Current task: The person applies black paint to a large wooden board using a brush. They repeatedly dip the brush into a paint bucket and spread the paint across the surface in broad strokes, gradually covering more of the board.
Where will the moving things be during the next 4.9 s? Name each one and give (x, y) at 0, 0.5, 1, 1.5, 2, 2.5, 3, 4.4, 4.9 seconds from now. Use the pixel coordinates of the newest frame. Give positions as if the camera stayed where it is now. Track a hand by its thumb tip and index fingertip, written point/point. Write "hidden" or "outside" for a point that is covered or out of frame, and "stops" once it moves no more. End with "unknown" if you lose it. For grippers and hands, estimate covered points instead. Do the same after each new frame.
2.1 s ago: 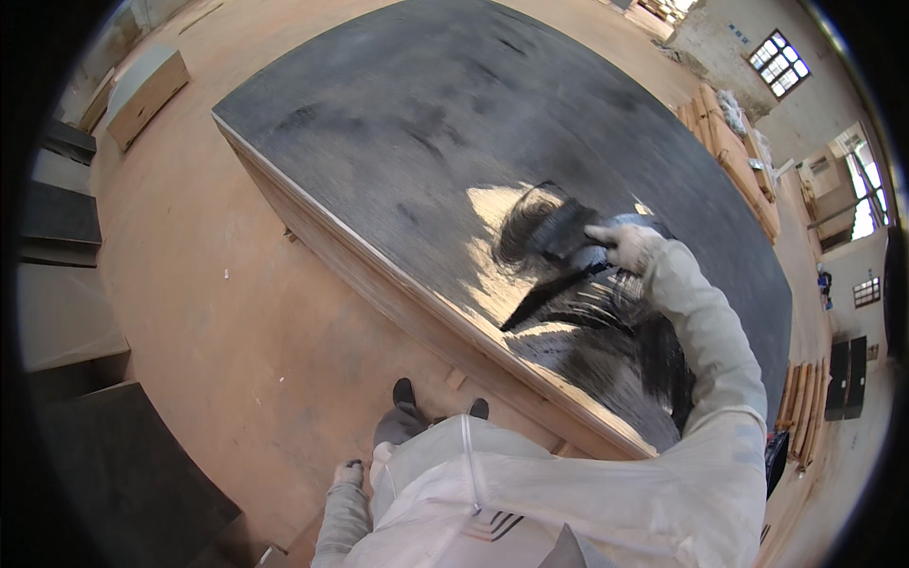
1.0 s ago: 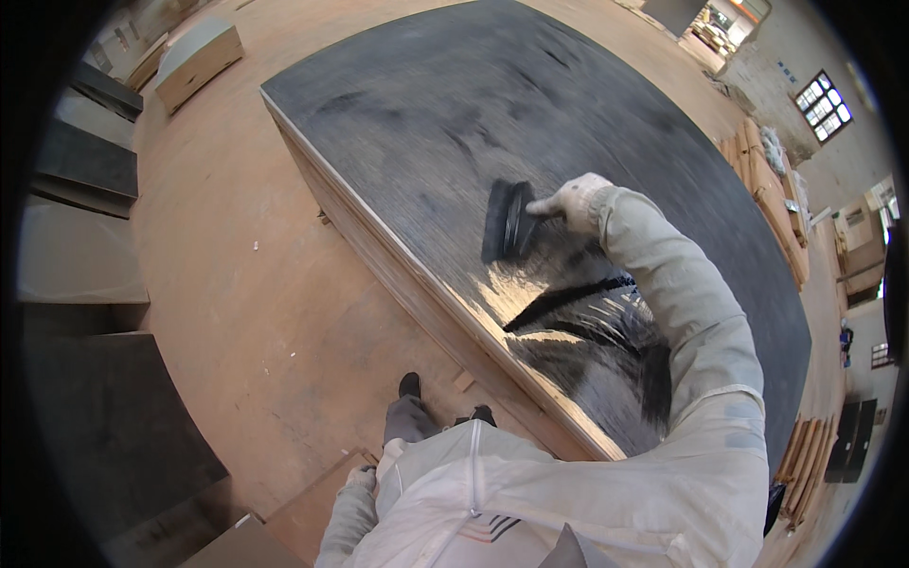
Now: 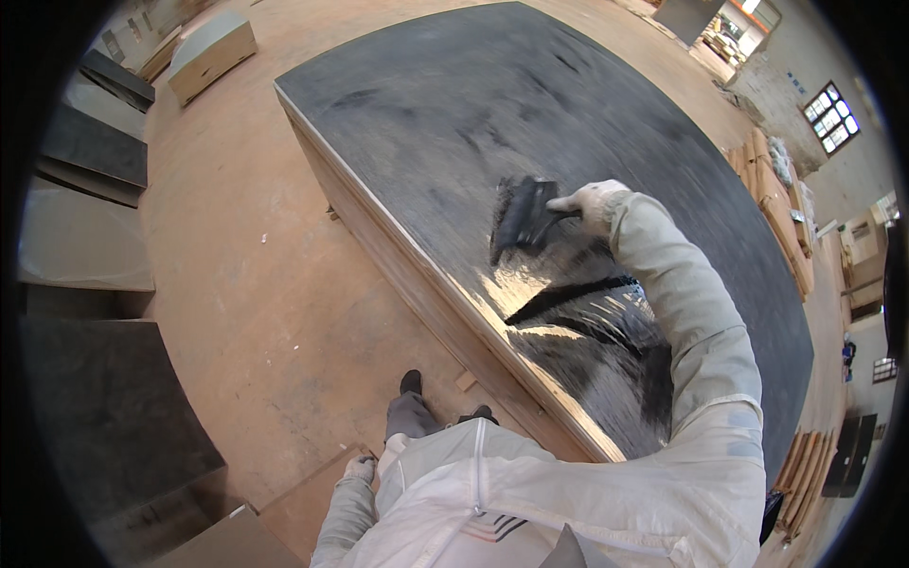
wide black paint brush (spreader): (527, 214) (550, 264) (570, 317) (543, 325) (522, 310) (538, 337) (564, 349) (657, 464) (680, 496)
left hand: (372, 458)/(373, 457) (368, 453)/(369, 449) (378, 479)/(379, 476) (404, 495)/(403, 493) (399, 500)/(398, 497) (403, 509)/(402, 506) (384, 520)/(384, 515) (459, 554)/(459, 550) (474, 545)/(474, 541)
right hand: (584, 228)/(556, 206) (592, 278)/(572, 256) (618, 306)/(590, 301) (564, 307)/(559, 290) (538, 291)/(540, 261) (558, 323)/(564, 303) (599, 335)/(594, 324) (691, 450)/(671, 453) (698, 491)/(696, 475)

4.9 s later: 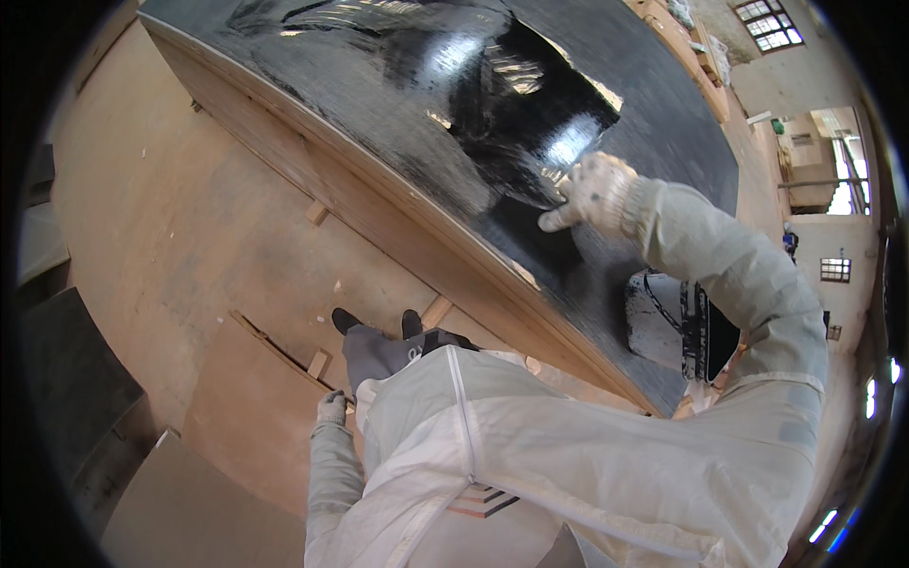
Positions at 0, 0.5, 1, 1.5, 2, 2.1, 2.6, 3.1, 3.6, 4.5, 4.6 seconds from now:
wide black paint brush (spreader): (537, 237) (509, 228) (484, 127) (596, 246) (587, 266) (597, 270) (588, 270) (594, 282) (513, 289) (488, 197) (487, 197)
left hand: (340, 392)/(342, 388) (339, 397)/(341, 395) (295, 339)/(299, 333) (255, 254)/(261, 251) (279, 262)/(286, 259) (276, 264)/(282, 261) (271, 254)/(278, 251) (281, 250)/(289, 247) (334, 260)/(355, 256) (409, 237)/(439, 201) (403, 238)/(436, 198)
right hand: (563, 221)/(555, 203) (560, 198)/(525, 212) (562, 126)/(506, 124) (647, 267)/(616, 253) (630, 296)/(608, 273) (638, 304)/(617, 278) (635, 311)/(610, 276) (620, 339)/(612, 294) (470, 343)/(510, 317) (427, 210)/(452, 208) (419, 212)/(442, 207)

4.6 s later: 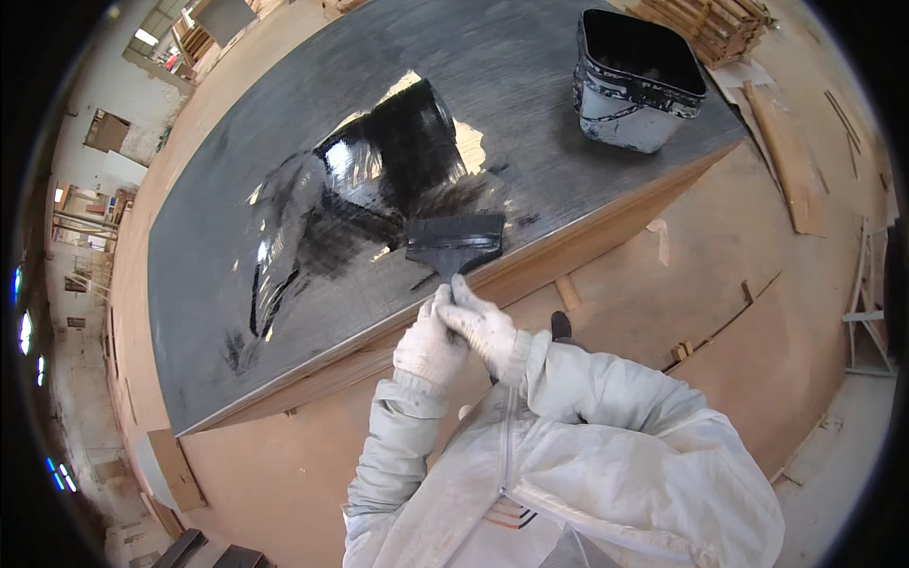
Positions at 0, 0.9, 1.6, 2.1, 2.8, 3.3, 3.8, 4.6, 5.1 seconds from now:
wide black paint brush (spreader): (454, 244) (438, 160) (445, 135) (445, 141) (408, 91) (406, 79) (407, 85) (350, 134) (331, 153)
left hand: (459, 325)/(440, 285) (411, 191)/(416, 177) (398, 157)/(419, 147) (399, 160)/(423, 149) (384, 105)/(392, 95) (384, 94)/(388, 92) (395, 94)/(397, 94) (360, 115)/(360, 114) (332, 148)/(331, 147)
right hand: (442, 308)/(452, 279) (601, 285)/(591, 274) (614, 304)/(612, 292) (615, 330)/(617, 318) (625, 332)/(629, 321) (623, 334)/(624, 325) (630, 322)/(629, 312) (632, 313)/(630, 303) (626, 314)/(626, 304)

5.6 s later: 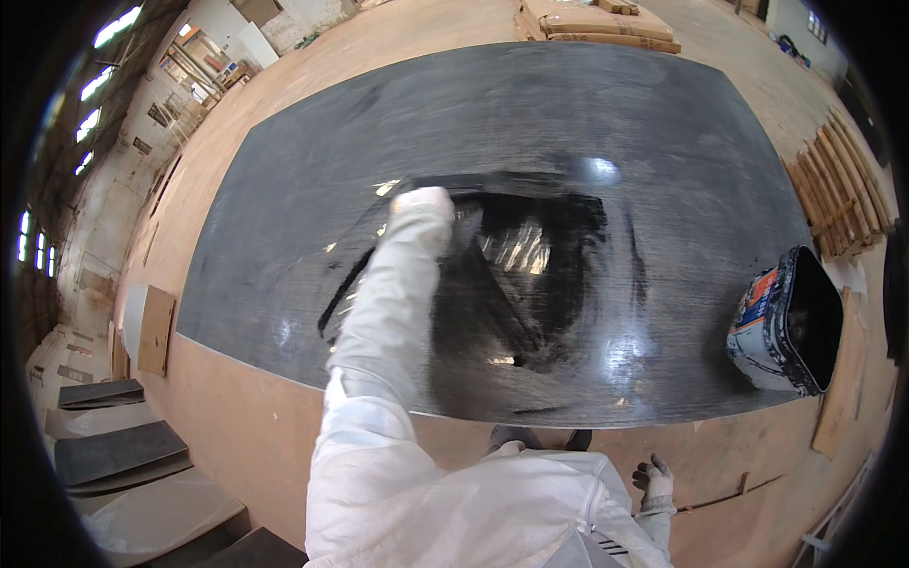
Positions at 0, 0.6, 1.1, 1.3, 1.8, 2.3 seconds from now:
wide black paint brush (spreader): (459, 220) (400, 195) (379, 196) (445, 239) (467, 212) (500, 234)
left hand: (443, 209)/(439, 205) (364, 208)/(370, 198) (359, 215)/(362, 206) (408, 245)/(419, 234) (436, 221)/(440, 213) (470, 249)/(473, 241)

